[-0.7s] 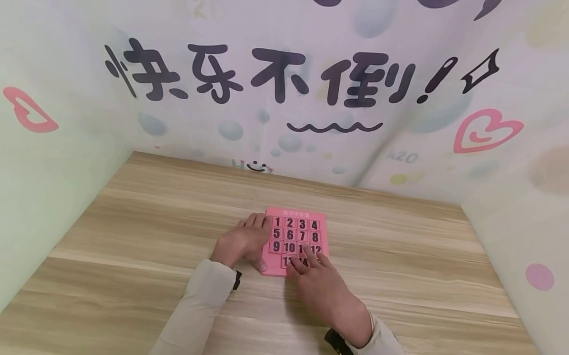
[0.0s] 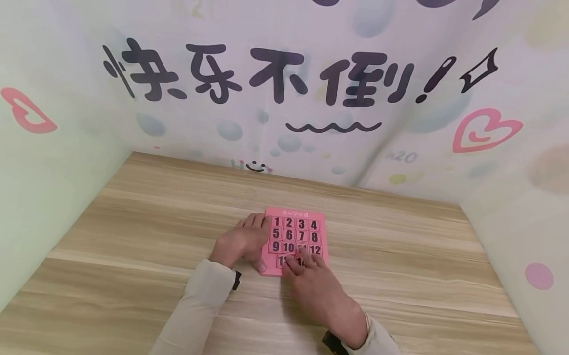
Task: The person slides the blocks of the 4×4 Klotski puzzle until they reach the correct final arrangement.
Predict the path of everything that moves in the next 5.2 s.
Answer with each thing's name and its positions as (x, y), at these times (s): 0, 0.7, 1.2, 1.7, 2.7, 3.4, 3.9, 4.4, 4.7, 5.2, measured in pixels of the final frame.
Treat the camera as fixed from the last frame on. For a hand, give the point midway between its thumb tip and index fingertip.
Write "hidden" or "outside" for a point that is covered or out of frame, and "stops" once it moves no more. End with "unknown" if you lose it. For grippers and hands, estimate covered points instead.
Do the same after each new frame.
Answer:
pink number 14 tile: (301, 262) (301, 262) (301, 262) (301, 262) (301, 262) (302, 262) (301, 262) (294, 262) (289, 261) (289, 262)
right hand: (287, 275) (280, 277) (272, 283) (286, 281) (303, 282) (304, 278) (303, 278) (296, 278) (291, 277) (289, 278)

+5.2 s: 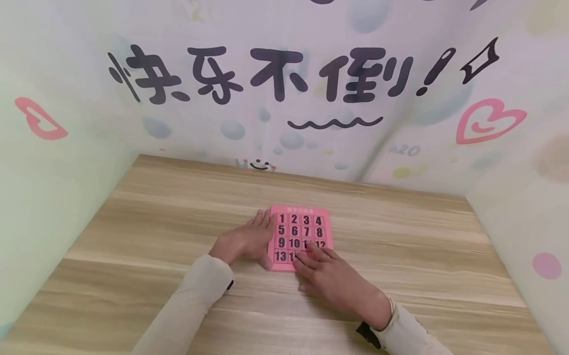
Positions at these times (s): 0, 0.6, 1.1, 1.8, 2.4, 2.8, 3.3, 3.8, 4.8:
pink number 15 tile: (321, 258) (321, 258) (321, 258) (321, 258) (318, 259) (317, 258) (313, 258) (309, 258) hidden
right hand: (295, 273) (317, 270) (321, 271) (322, 269) (320, 270) (317, 270) (313, 270) (308, 272) unknown

